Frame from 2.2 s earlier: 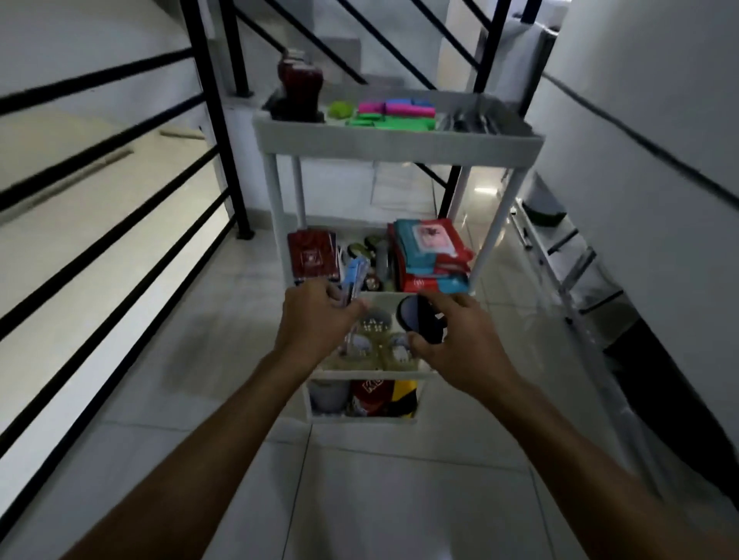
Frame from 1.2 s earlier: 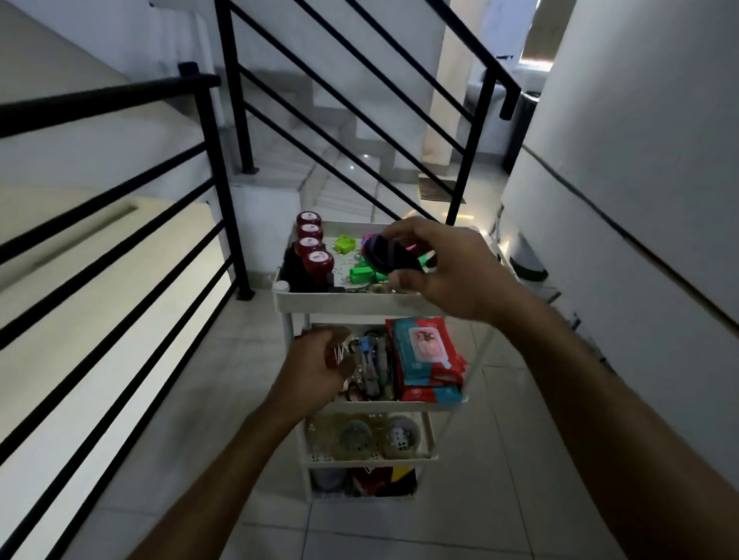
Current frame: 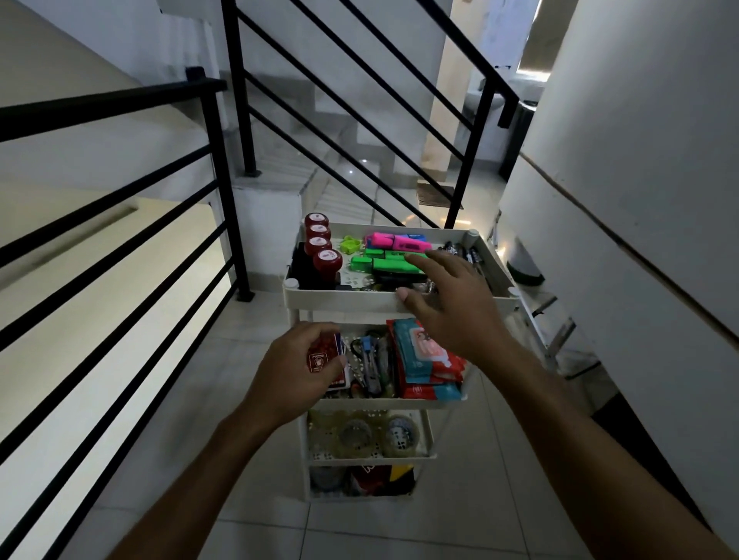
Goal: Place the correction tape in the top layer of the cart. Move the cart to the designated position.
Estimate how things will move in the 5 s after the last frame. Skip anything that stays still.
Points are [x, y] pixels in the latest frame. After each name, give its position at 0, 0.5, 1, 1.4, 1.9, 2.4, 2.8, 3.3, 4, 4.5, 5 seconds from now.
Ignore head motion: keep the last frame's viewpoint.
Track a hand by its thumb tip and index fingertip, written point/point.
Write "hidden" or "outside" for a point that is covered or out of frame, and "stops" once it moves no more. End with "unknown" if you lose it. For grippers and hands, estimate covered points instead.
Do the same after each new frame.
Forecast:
blue correction tape: hidden hidden hidden outside outside outside [437, 526] [421, 277] [403, 277] stops
left hand: [347, 359]/[342, 332] [349, 430]/[333, 361] outside outside outside outside [340, 556]/[330, 488] [359, 317]/[352, 277] [308, 350]/[264, 309] [317, 338]/[304, 343] [316, 376]/[306, 373]
right hand: [401, 289]/[410, 252] [429, 418]/[461, 354] outside outside outside outside [430, 541]/[440, 482] [427, 298]/[422, 248] [516, 328]/[549, 306] [473, 309]/[471, 328] [456, 360]/[449, 368]

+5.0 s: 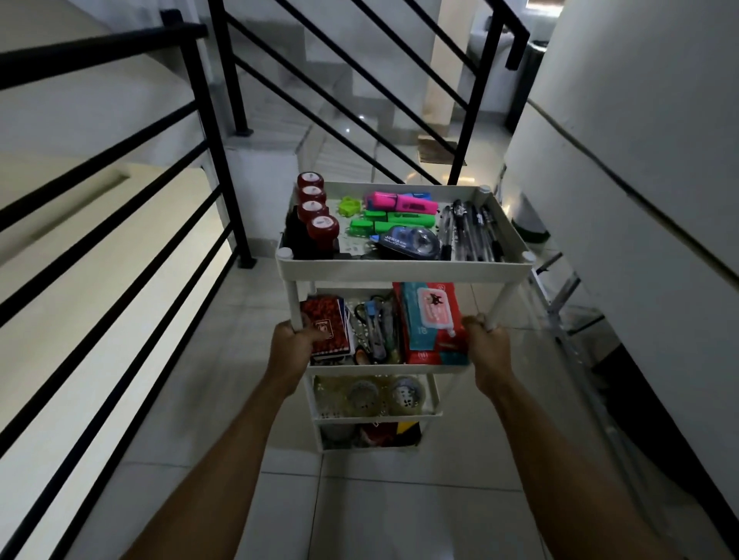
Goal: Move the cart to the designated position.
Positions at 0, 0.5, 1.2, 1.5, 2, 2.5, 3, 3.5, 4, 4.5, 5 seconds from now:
white four-tier cart: [387, 321] [384, 314] [374, 326] [380, 325] [378, 322] [377, 322] [371, 359] [371, 360] [376, 326] [378, 309] [378, 309]
left hand: [323, 339]/[313, 336] [323, 335]/[315, 332] [332, 386]/[326, 384] [326, 383]/[317, 384] [330, 402]/[324, 406] [336, 442]/[320, 420] [330, 430]/[330, 422] [329, 438]/[329, 438] [340, 438]/[324, 423] [345, 551]/[316, 501] outside
right hand: [463, 319]/[457, 327] [463, 313]/[461, 319] [433, 375]/[435, 375] [436, 381]/[451, 387] [429, 399]/[444, 397] [411, 432]/[424, 414] [417, 431]/[423, 431] [417, 437]/[425, 433] [412, 436]/[424, 424] [432, 538]/[450, 492] outside/[457, 526]

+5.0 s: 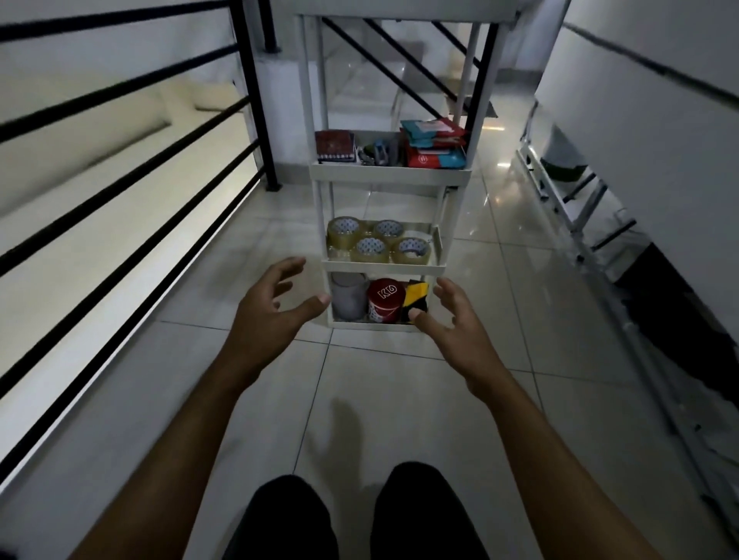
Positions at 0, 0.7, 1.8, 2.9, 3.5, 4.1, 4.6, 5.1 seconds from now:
white four-tier cart: [387, 173] [387, 173] [391, 187] [416, 200] [514, 215] [648, 258] outside outside
left hand: [325, 294]/[304, 257] outside outside outside outside outside outside outside
right hand: [412, 311]/[440, 276] outside outside [510, 30]/outside [668, 24]/outside outside outside outside

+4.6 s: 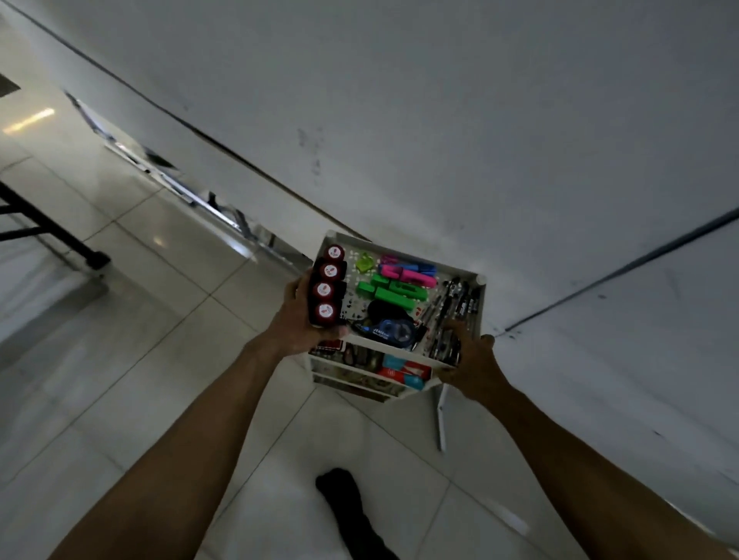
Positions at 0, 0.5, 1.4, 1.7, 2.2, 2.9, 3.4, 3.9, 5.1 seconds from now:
white four-tier cart: [387, 321] [426, 314] [409, 312] [408, 322] [392, 338] [380, 356] [385, 348] [391, 340] [395, 334]
left hand: [347, 333]/[314, 269] [383, 306]/[374, 240] [357, 313]/[350, 263] [359, 302]/[365, 276] [358, 304]/[342, 309] [342, 314]/[340, 318] [351, 337]/[341, 334] [349, 333]/[336, 339] [342, 351]/[339, 346]
right hand: [435, 375]/[446, 323] [457, 369]/[479, 327] [447, 367]/[496, 356] [460, 363]/[463, 359] [453, 354]/[455, 375] [442, 381]/[443, 374] [396, 383]/[424, 383] [416, 377]/[421, 391] [405, 388]/[413, 387]

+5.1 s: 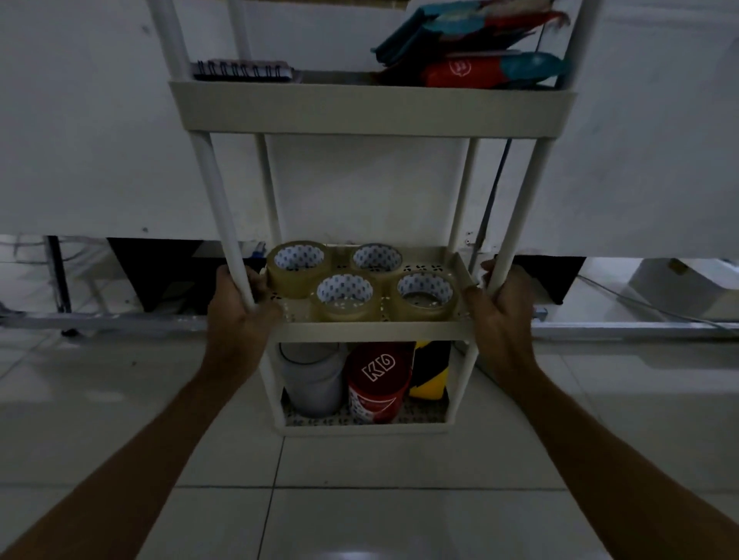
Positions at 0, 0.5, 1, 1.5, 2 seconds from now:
white four-tier cart: [369, 162] [368, 204] [366, 205] [367, 219] [365, 225]
left hand: [278, 303]/[263, 289] [280, 338]/[259, 318] [284, 352]/[287, 354] [286, 367]/[282, 381] [286, 390]/[283, 395]
right hand: [461, 282]/[471, 283] [451, 340]/[465, 327] [436, 338]/[440, 334] [442, 384]/[449, 378] [441, 401]/[454, 392]

